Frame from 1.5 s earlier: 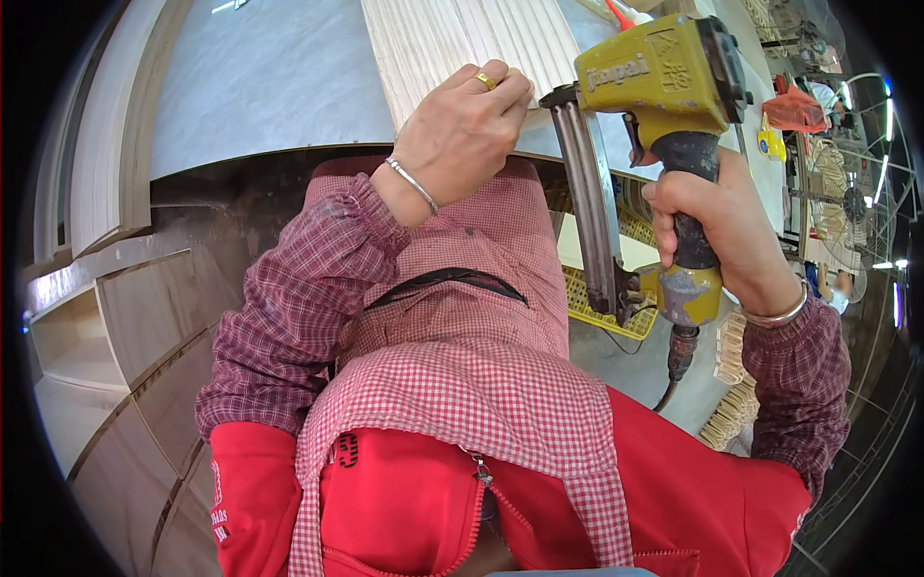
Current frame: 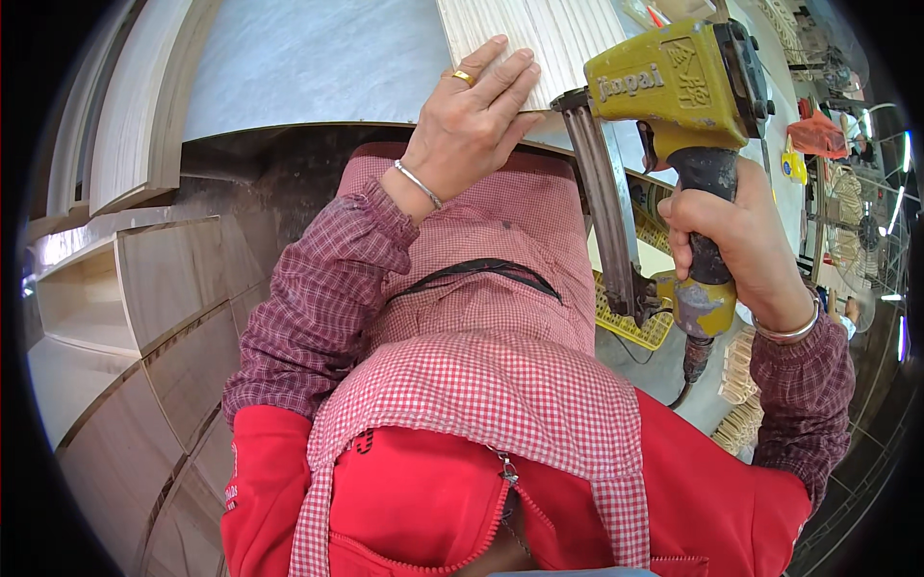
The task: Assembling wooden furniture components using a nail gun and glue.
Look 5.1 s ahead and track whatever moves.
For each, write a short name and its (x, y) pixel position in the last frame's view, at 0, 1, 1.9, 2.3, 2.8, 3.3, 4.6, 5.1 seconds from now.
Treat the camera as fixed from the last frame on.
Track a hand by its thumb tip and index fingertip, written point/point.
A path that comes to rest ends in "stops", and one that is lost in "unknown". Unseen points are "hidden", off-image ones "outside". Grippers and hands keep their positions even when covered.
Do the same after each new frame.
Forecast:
yellow pneumatic nail gun: hidden (688, 151) (692, 157) (693, 156) (676, 146) (665, 143) (721, 156) (725, 144)
long wooden board with end panels: (534, 43) (526, 39) (524, 36) (528, 31) (539, 11) (539, 5) outside outside
left hand: (531, 111)/(540, 70) (466, 117)/(462, 92) (467, 114)/(460, 114) (461, 74)/(462, 92) (490, 74)/(485, 85) (494, 69)/(488, 90) outside/(415, 2) outside/(428, 20)

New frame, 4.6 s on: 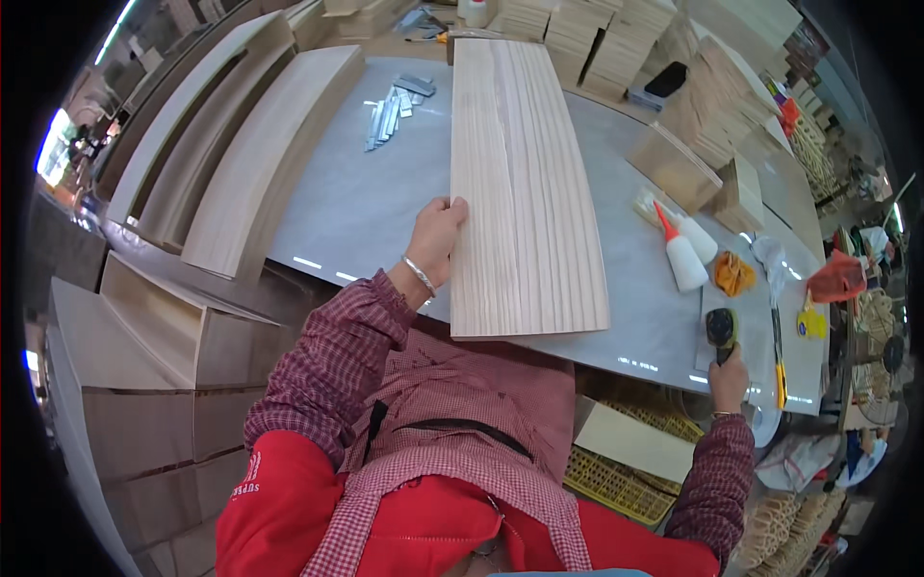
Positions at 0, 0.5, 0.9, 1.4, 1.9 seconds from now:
long wooden board with end panels: (523, 180) (533, 177) (448, 186) (486, 196) (477, 197)
left hand: (460, 200)/(469, 208) (470, 209)/(477, 224) (447, 263)/(525, 262) (499, 323)/(514, 323) (371, 275)/(378, 278)
right hand: (714, 364)/(734, 346) (702, 329)/(717, 311) (561, 412)/(579, 363) (549, 354)/(551, 346) (602, 311)/(600, 290)

